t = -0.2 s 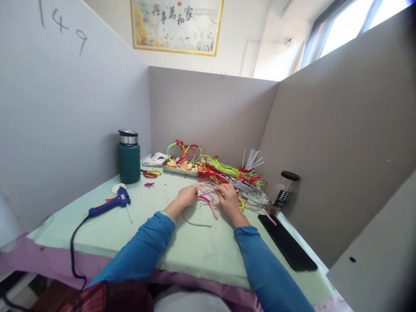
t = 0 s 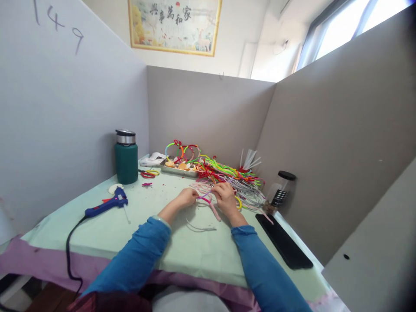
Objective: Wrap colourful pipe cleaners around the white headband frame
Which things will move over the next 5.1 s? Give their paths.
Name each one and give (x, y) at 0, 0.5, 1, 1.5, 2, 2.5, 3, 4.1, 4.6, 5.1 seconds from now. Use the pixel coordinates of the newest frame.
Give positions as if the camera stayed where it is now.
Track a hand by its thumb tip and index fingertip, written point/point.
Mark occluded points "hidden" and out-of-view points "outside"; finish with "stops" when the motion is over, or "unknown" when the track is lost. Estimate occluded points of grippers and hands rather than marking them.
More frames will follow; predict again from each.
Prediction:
white headband with pink wrapping: (199, 198) (205, 205) (202, 195) (204, 202) (205, 201) (205, 201) (206, 201) (201, 195) stops
purple pipe cleaner: (212, 188) (212, 189) (210, 172) (215, 182) (213, 181) (218, 178) (219, 177) (214, 180) (216, 179) (213, 176)
left hand: (197, 198)/(197, 202) (205, 205)/(202, 209) (204, 195)/(198, 201) (204, 206)/(204, 204) (204, 205)/(201, 204) (204, 206)/(201, 204) (205, 203)/(202, 205) (202, 196)/(199, 198) stops
right hand: (213, 191)/(210, 191) (213, 190)/(209, 189) (211, 193)/(210, 199) (207, 192)/(210, 199) (205, 194)/(210, 201) (205, 195)/(210, 202) (205, 194)/(210, 201) (216, 191)/(219, 179) (213, 197)/(213, 200) (203, 191)/(202, 196)

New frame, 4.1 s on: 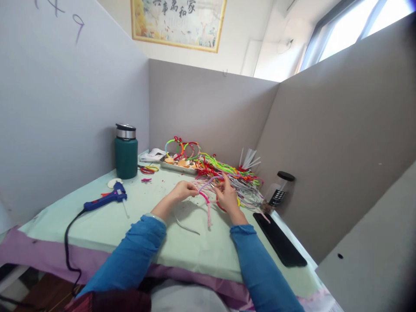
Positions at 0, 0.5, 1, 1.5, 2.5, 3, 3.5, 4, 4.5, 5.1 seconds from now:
white headband with pink wrapping: (200, 192) (201, 194) (202, 195) (206, 193) (202, 181) (195, 176) (191, 175) (193, 179) (196, 185) (198, 185)
purple pipe cleaner: (213, 178) (215, 177) (213, 173) (213, 175) (214, 174) (218, 186) (218, 183) (216, 181) (211, 219) (204, 225)
left hand: (201, 193)/(198, 195) (203, 195)/(199, 197) (202, 196)/(198, 198) (205, 194)/(204, 195) (202, 182)/(201, 183) (196, 177)/(192, 178) (191, 176)/(185, 179) (193, 180)/(187, 183) (197, 185)/(192, 187) (199, 186)/(193, 188)
right hand: (215, 188)/(219, 177) (212, 194)/(211, 197) (202, 189)/(201, 193) (204, 187)/(207, 195) (203, 188)/(201, 183) (204, 187)/(200, 187) (205, 186)/(202, 183) (199, 192)/(197, 183) (197, 194)/(194, 191) (207, 185)/(204, 185)

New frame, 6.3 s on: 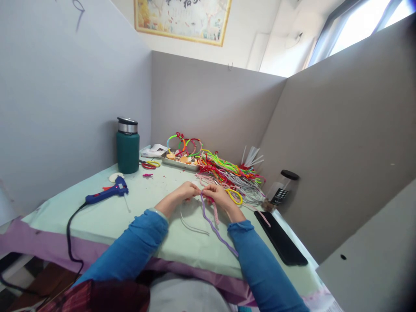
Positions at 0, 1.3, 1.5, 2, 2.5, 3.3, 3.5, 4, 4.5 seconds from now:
purple pipe cleaner: (214, 230) (222, 212) (222, 191) (222, 186) (216, 180) (217, 175) stops

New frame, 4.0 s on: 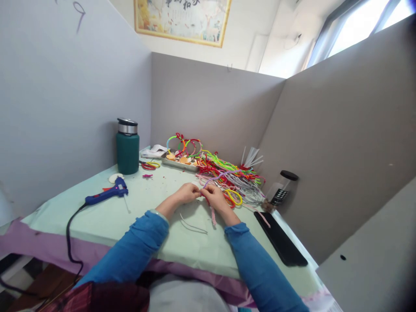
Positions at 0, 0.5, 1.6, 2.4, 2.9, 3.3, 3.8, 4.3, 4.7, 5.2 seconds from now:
white headband with pink wrapping: (202, 193) (202, 193) (206, 191) (205, 186) (202, 180) (204, 190) (202, 197) stops
purple pipe cleaner: (217, 177) (217, 176) (215, 175) (213, 180) (216, 183) (210, 225) (210, 230) (210, 232) (209, 231) (213, 227)
left hand: (202, 195)/(197, 199) (203, 195)/(199, 198) (205, 192)/(204, 190) (204, 185)/(204, 187) (204, 181)/(201, 184) (206, 191)/(199, 195) (204, 197)/(196, 199) (201, 200)/(199, 200) stops
right hand: (202, 191)/(205, 196) (203, 190)/(206, 194) (205, 186)/(208, 191) (206, 184)/(206, 190) (220, 186)/(219, 181) (227, 175)/(224, 175) (202, 195)/(203, 197) stops

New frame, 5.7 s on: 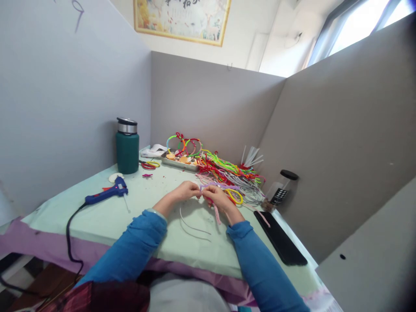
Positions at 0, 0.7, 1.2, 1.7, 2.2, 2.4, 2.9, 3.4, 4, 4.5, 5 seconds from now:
white headband with pink wrapping: (202, 193) (200, 191) (200, 190) (200, 189) (204, 187) (204, 187) (203, 185) (200, 177) (203, 185) stops
purple pipe cleaner: (217, 185) (197, 171) (197, 169) (205, 172) (209, 165) (209, 169) (216, 175) (200, 184) (202, 192) (201, 192) (205, 191)
left hand: (204, 193)/(199, 198) (203, 189)/(199, 194) (206, 189)/(199, 194) (203, 187)/(195, 193) (199, 188)/(204, 186) (200, 187)/(204, 186) (201, 186)/(204, 187) (199, 179)/(196, 185) (204, 191)/(200, 193) stops
right hand: (202, 193)/(204, 196) (200, 193)/(202, 194) (201, 192)/(203, 192) (201, 192)/(203, 193) (205, 190)/(207, 192) (205, 189)/(207, 191) (204, 188)/(207, 189) (203, 188)/(201, 189) stops

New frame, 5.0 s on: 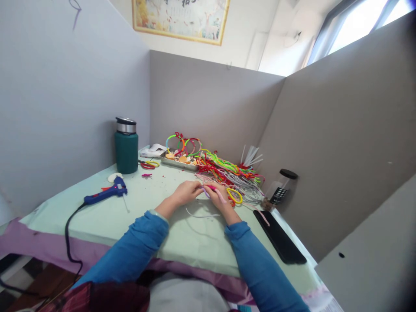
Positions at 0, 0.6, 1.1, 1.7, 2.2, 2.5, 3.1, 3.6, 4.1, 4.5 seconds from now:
purple pipe cleaner: (205, 191) (202, 188) (200, 186) (198, 170) (189, 168) (193, 172) (197, 163) (193, 168) (201, 189) (201, 192)

